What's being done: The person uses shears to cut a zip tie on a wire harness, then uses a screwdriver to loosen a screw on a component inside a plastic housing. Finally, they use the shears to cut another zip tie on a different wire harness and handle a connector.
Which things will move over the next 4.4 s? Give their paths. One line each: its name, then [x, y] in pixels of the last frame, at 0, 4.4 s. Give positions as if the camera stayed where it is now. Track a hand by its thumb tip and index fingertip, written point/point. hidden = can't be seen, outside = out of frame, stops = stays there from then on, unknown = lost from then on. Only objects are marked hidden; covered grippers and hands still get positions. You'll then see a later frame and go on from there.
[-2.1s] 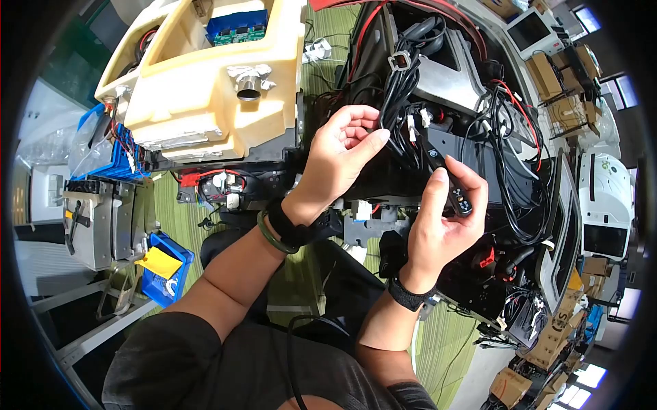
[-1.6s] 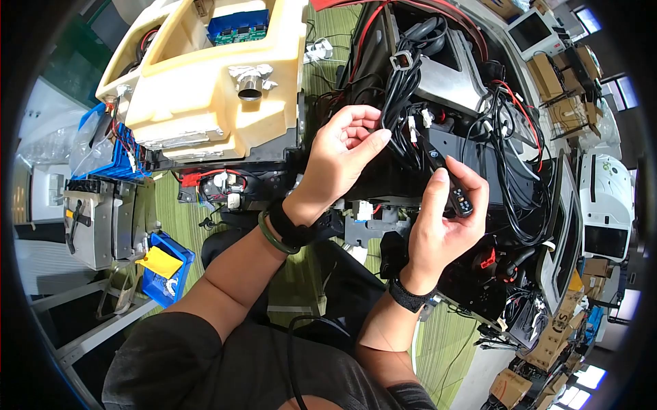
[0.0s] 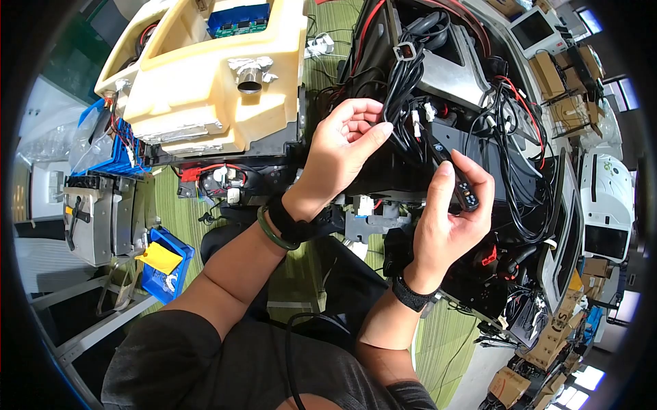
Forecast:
right hand: [439, 166]/[453, 158] [454, 164]/[467, 157]

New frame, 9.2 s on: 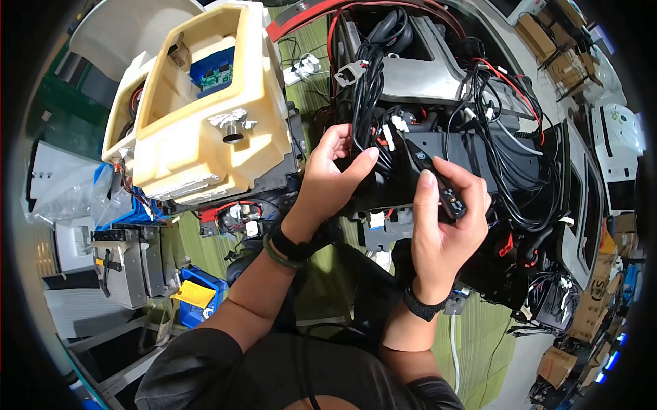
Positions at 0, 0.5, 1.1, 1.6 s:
black pen-shaped tester tool: [434, 177] [439, 172] [444, 161] [439, 152]
right hand: [422, 177]/[439, 165] [422, 169]/[442, 161] [445, 151]/[448, 152] [445, 136]/[444, 140]

